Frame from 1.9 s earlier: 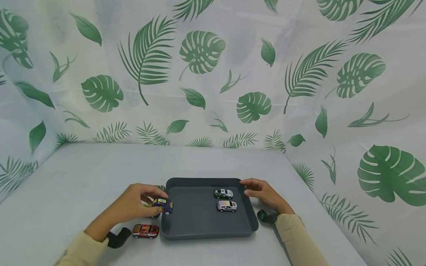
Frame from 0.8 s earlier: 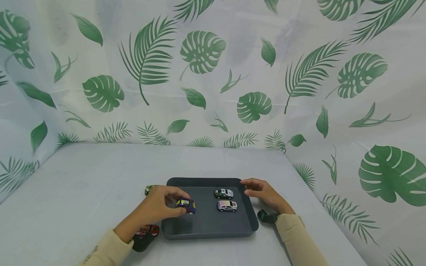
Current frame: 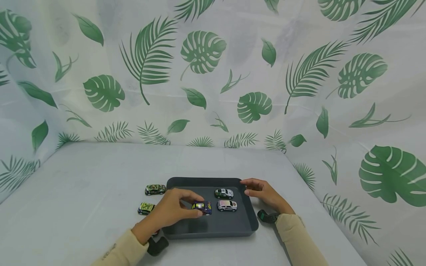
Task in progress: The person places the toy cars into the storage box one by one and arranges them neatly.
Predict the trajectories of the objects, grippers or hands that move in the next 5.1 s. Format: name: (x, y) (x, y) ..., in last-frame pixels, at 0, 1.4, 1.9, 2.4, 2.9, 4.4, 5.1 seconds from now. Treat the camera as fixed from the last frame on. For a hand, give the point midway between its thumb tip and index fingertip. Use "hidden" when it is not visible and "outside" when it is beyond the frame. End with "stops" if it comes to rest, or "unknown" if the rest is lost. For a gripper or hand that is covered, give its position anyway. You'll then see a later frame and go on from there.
dark blue toy car: (202, 207) (221, 211) (227, 214) (230, 219) stops
left hand: (210, 207) (229, 210) (236, 214) (239, 217) (239, 219) (220, 184) (186, 166)

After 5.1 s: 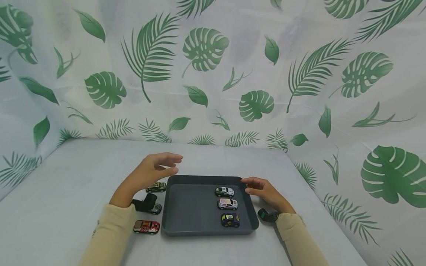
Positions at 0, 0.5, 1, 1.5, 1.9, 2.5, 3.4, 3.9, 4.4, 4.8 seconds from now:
green camouflage toy car: (156, 188) (156, 188) (156, 188) (156, 188) (156, 186) (156, 186) (157, 176) (162, 171) (169, 169) (176, 171)
left hand: (187, 164) (170, 161) (163, 167) (162, 179) (162, 184) (162, 186) (162, 175) (167, 170) (173, 169) (180, 170)

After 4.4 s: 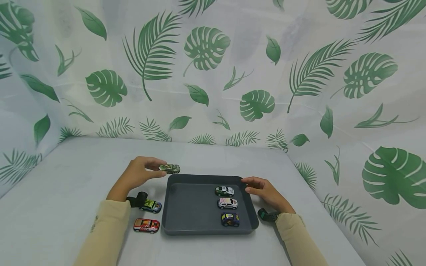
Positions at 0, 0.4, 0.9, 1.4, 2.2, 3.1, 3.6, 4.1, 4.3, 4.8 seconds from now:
green camouflage toy car: (170, 168) (176, 170) (183, 171) (191, 173) (197, 177) (199, 186) (198, 189) stops
left hand: (174, 168) (181, 169) (188, 171) (195, 173) (202, 177) (205, 186) (204, 189) (204, 189) (205, 188) (207, 184)

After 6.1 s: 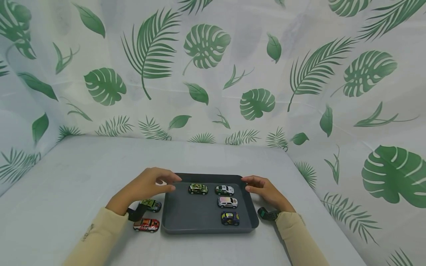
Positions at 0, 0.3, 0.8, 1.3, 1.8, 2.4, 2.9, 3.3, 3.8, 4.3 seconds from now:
lime green and silver toy car: (150, 205) (150, 205) (150, 205) (150, 205) (150, 204) (149, 204) (146, 194) (149, 192) (157, 190) (168, 192)
left hand: (186, 185) (178, 186) (167, 187) (162, 194) (156, 203) (155, 204) (152, 195) (157, 192) (165, 190) (175, 193)

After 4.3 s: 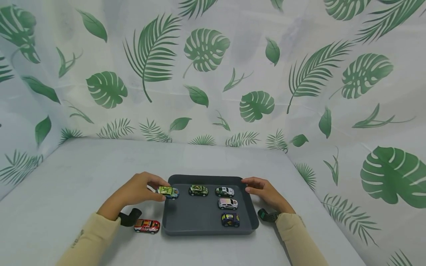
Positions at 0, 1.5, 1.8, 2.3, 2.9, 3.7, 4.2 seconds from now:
lime green and silver toy car: (168, 192) (190, 196) (193, 196) (198, 197) (201, 203) stops
left hand: (175, 194) (196, 199) (199, 198) (204, 199) (207, 202) (206, 201) (203, 199)

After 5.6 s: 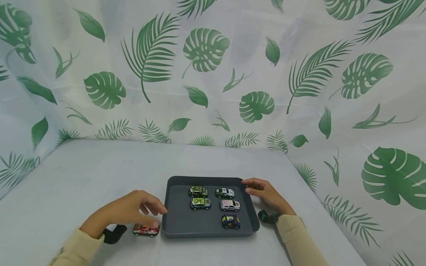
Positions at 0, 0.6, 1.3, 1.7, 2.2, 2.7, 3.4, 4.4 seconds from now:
red and orange toy car: (146, 229) (146, 229) (148, 228) (147, 227) (144, 220) (146, 215) (154, 208) (171, 207)
left hand: (170, 217) (158, 226) (154, 230) (154, 229) (150, 223) (153, 216) (165, 208) (182, 208)

